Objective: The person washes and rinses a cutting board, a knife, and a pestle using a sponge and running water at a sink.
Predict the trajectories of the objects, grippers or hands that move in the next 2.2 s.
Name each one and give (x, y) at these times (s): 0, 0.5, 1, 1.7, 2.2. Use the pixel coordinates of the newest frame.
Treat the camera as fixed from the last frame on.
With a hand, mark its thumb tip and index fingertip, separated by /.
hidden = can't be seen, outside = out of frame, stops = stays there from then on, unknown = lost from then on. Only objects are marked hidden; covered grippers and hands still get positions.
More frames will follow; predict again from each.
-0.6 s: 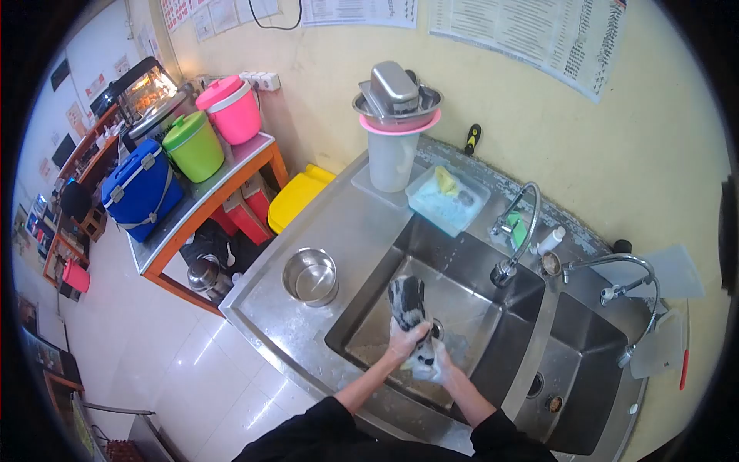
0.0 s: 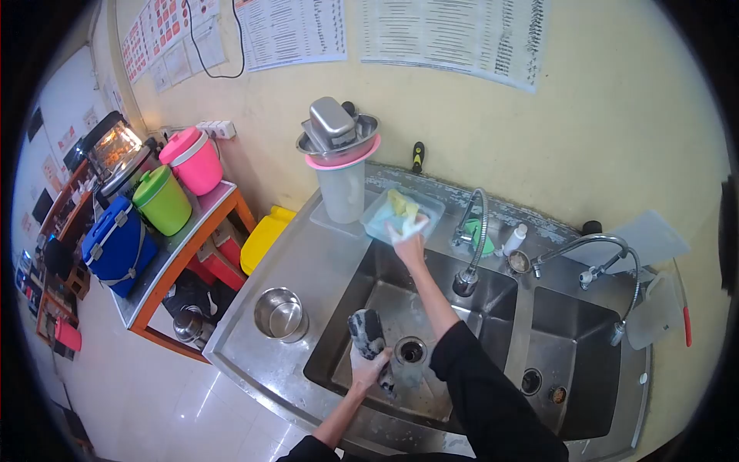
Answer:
dark stone pestle: (371, 346) (401, 349) (441, 330) stops
left hand: (391, 350)/(374, 334) (413, 347)/(410, 345) (426, 310)/(447, 326) (435, 303)/(447, 309) (430, 303)/(453, 322)
right hand: (389, 224)/(415, 210) (483, 244)/(486, 235) (454, 295)/(458, 284) (450, 290)/(454, 295) (439, 303)/(443, 291)

